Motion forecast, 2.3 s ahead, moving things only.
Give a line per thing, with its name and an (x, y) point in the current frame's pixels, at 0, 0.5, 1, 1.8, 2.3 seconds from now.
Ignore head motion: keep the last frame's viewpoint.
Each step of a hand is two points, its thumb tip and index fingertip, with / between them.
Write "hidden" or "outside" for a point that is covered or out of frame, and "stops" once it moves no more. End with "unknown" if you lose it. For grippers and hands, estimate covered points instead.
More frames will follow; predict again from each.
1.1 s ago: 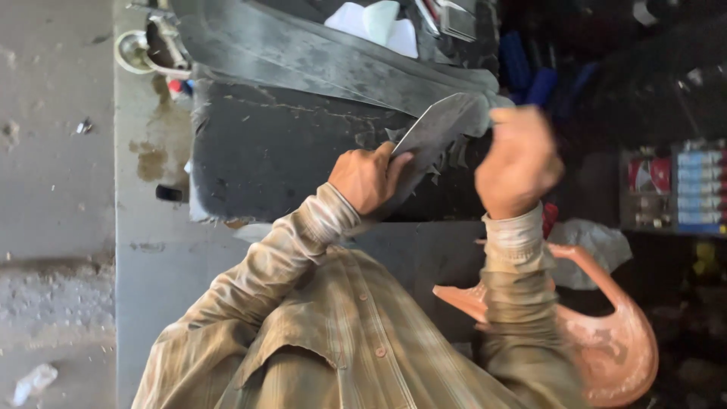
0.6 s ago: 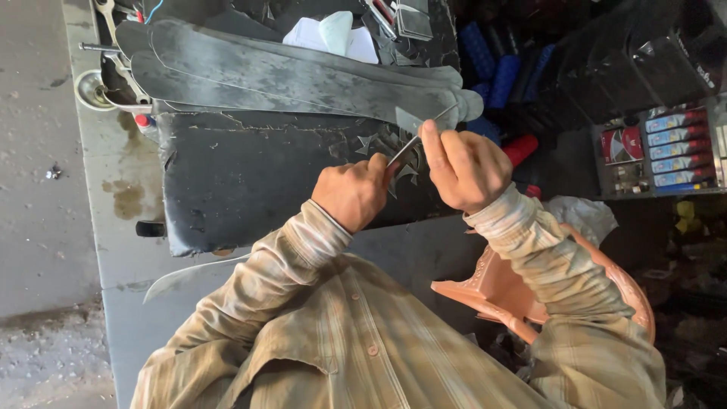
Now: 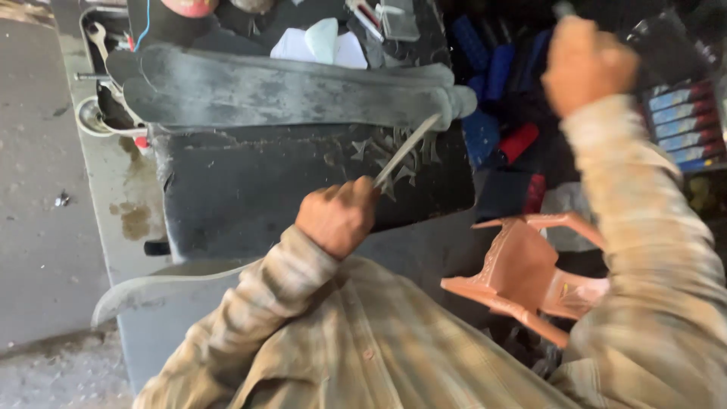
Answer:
long grey flexible strip: (375, 185) (348, 213) (388, 215) (343, 142) (210, 183)
small cutting blade: (565, 13) (420, 158) (588, 213) (460, 244) (341, 173)
left hand: (378, 191)/(363, 198) (386, 172)/(366, 160) (293, 202)/(314, 205) (283, 129)/(268, 128) (289, 187)/(239, 152)
right hand: (572, 51)/(570, 53) (430, 164)/(429, 158) (576, 229)/(580, 223) (463, 250)/(458, 249) (349, 176)/(340, 166)

